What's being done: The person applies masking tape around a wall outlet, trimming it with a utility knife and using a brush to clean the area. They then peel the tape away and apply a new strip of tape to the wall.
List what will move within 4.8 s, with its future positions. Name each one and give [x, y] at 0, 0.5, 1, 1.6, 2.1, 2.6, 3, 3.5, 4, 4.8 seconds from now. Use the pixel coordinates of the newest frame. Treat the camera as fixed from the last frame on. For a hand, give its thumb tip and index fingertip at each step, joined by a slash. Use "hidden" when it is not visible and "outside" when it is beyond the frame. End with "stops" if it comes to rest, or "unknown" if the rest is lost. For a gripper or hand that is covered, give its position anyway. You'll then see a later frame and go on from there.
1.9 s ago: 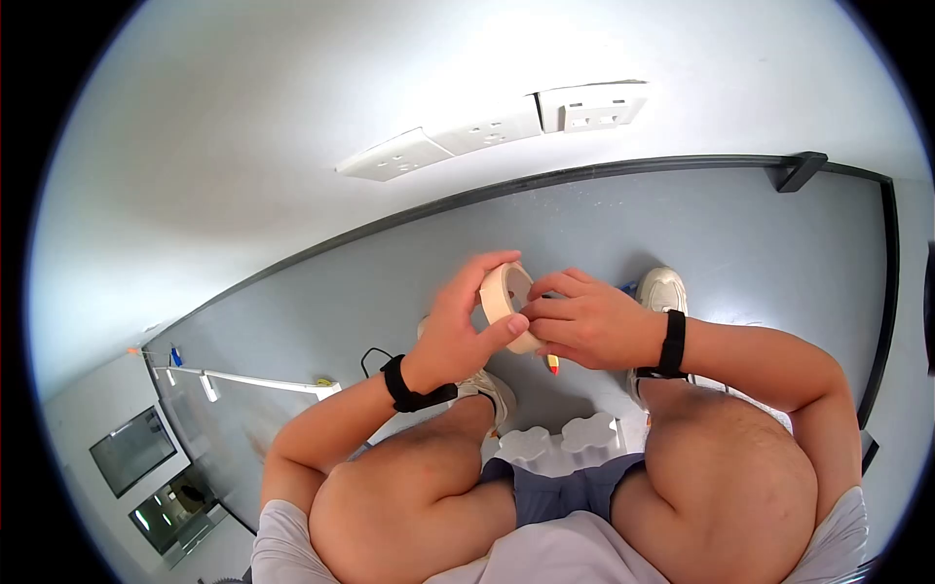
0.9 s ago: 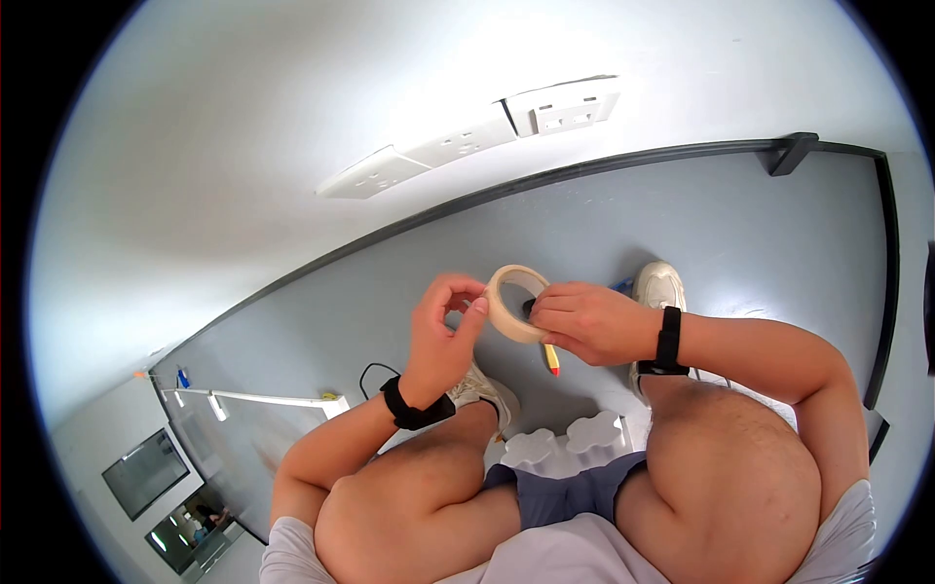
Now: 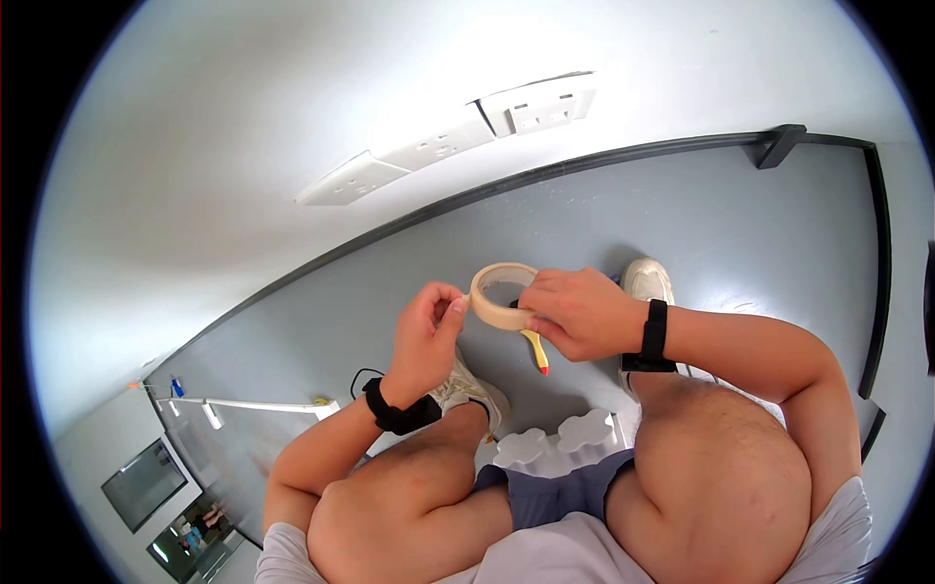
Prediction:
beige masking tape roll: [505, 296] [530, 282] [513, 308] [505, 240] [441, 259] [417, 251] [411, 236] [407, 214] [402, 212] [402, 203]
left hand: [461, 298]/[463, 299] [483, 307]/[482, 309] [438, 275]/[433, 278] [325, 270]/[314, 278] [283, 226]/[287, 225] [287, 215]/[285, 214] [278, 209]/[278, 212] [285, 202]/[283, 216] [280, 202]/[277, 219] [280, 199]/[276, 221]
right hand: [536, 324]/[532, 312] [544, 299]/[543, 289] [542, 333]/[537, 315] [536, 260]/[549, 248] [537, 283]/[532, 248] [486, 306]/[483, 257] [469, 289]/[437, 255] [452, 260]/[419, 233] [453, 254]/[420, 229] [450, 247]/[423, 219]

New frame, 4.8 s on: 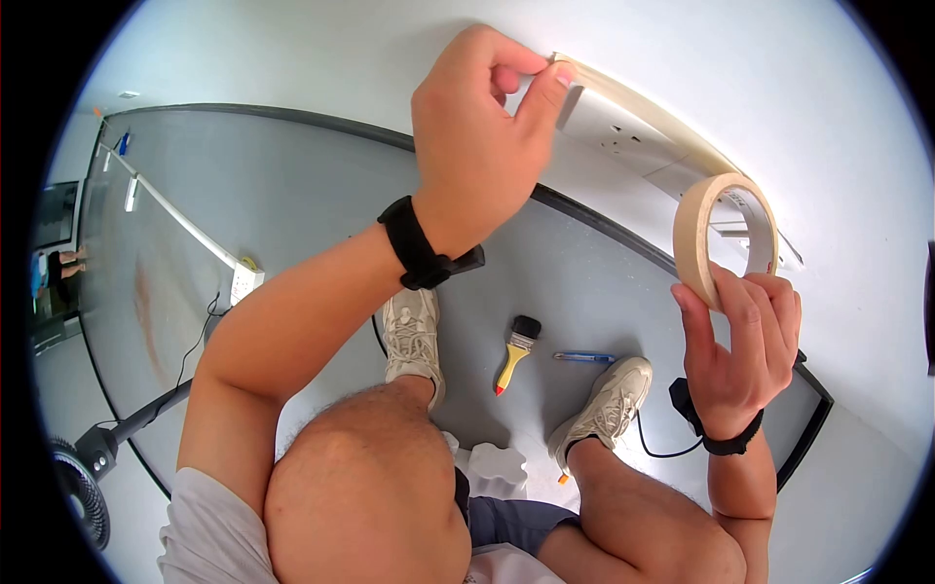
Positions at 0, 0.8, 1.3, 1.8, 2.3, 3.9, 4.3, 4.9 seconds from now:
left hand: [576, 69]/[534, 73] [569, 69]/[505, 113] [574, 71]/[517, 112] [584, 88]/[529, 113] [595, 95]/[534, 105] [678, 142]/[641, 136] [668, 134]/[610, 123] [562, 60]/[482, 100]

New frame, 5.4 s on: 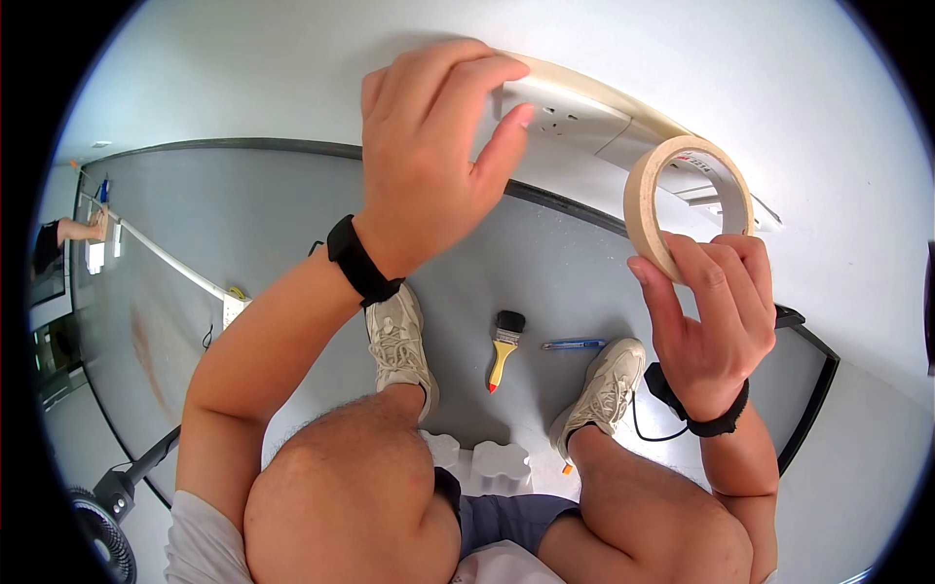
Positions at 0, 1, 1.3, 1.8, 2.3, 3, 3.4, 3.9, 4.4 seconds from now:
beige masking tape roll: [688, 209] [688, 209] [686, 207] [691, 209] [690, 210] [689, 216] [725, 251] [787, 324] [802, 291]
left hand: [515, 104]/[519, 71] [517, 117]/[540, 78] [567, 149]/[613, 104] [564, 185]/[625, 128] [594, 186]/[634, 143] [596, 194]/[647, 140] [604, 205]/[590, 201] [598, 210]/[592, 200] [596, 204]/[589, 201]
right hand: [634, 255]/[669, 236] [635, 256]/[668, 235] [635, 254]/[667, 232] [640, 257]/[673, 235] [643, 260]/[675, 239] [671, 297]/[691, 266] [695, 337]/[724, 299] [767, 378]/[792, 365] [771, 316]/[798, 327]

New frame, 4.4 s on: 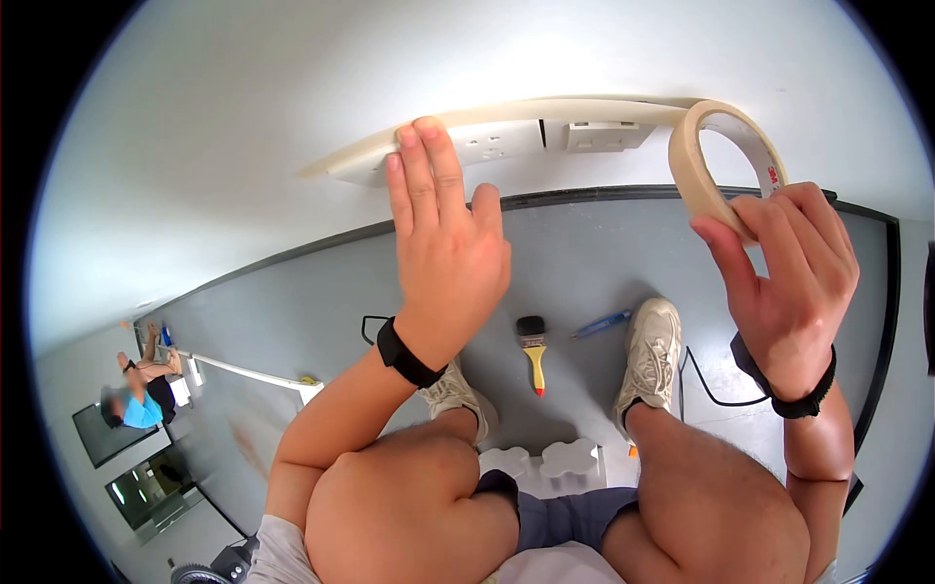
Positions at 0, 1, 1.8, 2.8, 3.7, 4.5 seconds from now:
left hand: [476, 210]/[470, 210] [478, 215]/[470, 210] [492, 215]/[483, 208] [507, 189]/[492, 124] [544, 166]/[551, 110] [359, 171]/[378, 154]
right hand: [705, 224]/[743, 220] [674, 197]/[715, 210] [669, 195]/[710, 207] stops

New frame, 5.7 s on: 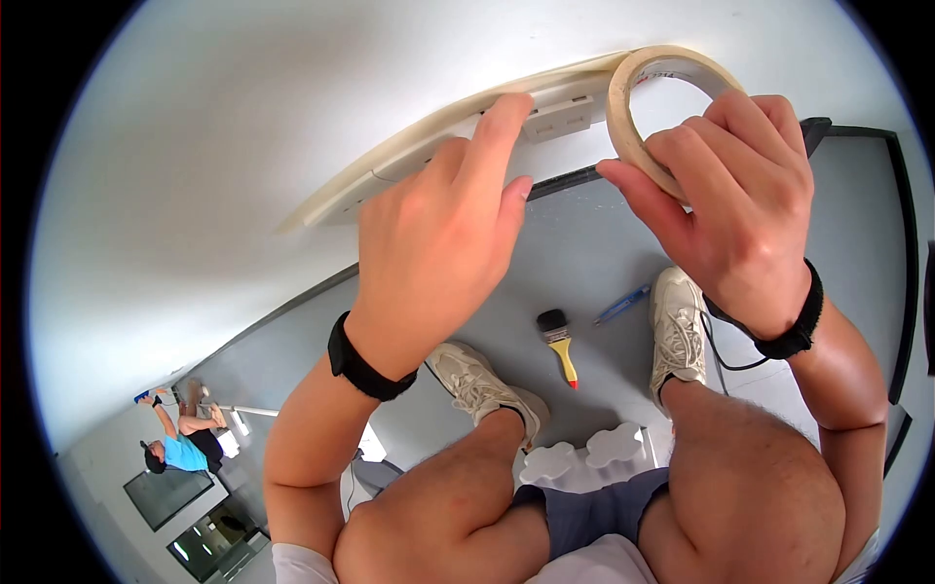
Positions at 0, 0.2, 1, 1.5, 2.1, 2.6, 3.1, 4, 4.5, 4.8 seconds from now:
beige masking tape roll: [678, 124] [680, 124] [690, 125] [693, 125] [696, 126] [702, 135] [740, 132] [726, 120] [714, 120] [712, 121]
left hand: [515, 186]/[530, 104] [533, 181]/[541, 101] [566, 164]/[576, 85] [547, 158]/[564, 91] [545, 170]/[605, 72] [560, 178]/[609, 61] [564, 176]/[601, 56] [500, 181]/[552, 70] [411, 222]/[390, 140] [380, 241]/[334, 174]

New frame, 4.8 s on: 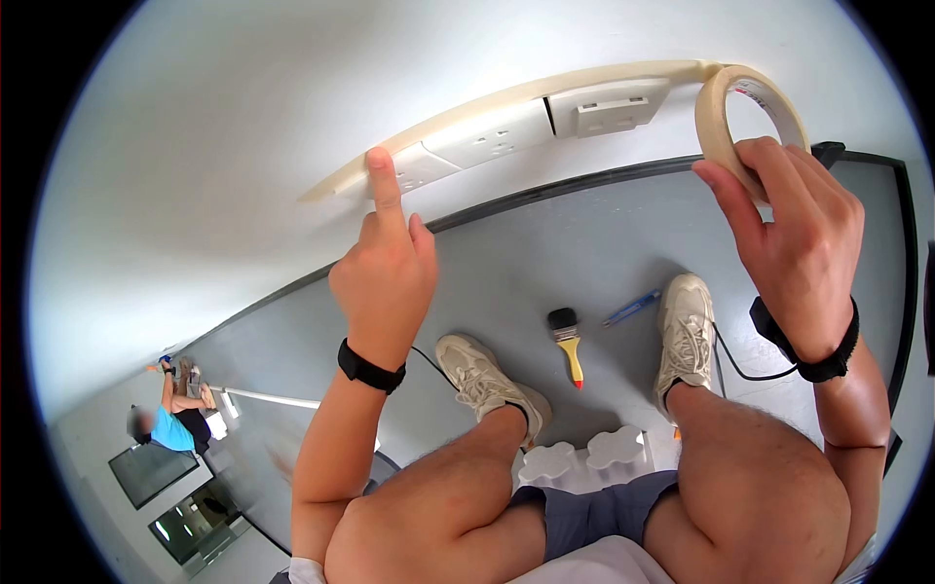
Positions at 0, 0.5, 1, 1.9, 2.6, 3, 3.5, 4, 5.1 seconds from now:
beige masking tape roll: [752, 133] [749, 133] [748, 130] [734, 136] [704, 149] [692, 156] [706, 164] [705, 173] [696, 144]
blue utility knife: [631, 308] [631, 308] [631, 308] [631, 308] [631, 308] [631, 308] [620, 315] [647, 290] [760, 31]
left hand: [408, 220]/[374, 143] [380, 229]/[334, 183] [378, 228]/[331, 185] [401, 235]/[339, 189] [682, 268]/[669, 189] [681, 179]/[693, 162] [698, 185]/[695, 176] [685, 190]/[680, 182] [704, 183]/[705, 186]
right hand: [713, 166]/[752, 167] [701, 161]/[745, 162] [703, 160]/[745, 162] [689, 172]/[729, 177] [671, 177]/[719, 190] [679, 277]/[713, 274] [638, 296]/[642, 296] [653, 296]/[645, 276] unknown

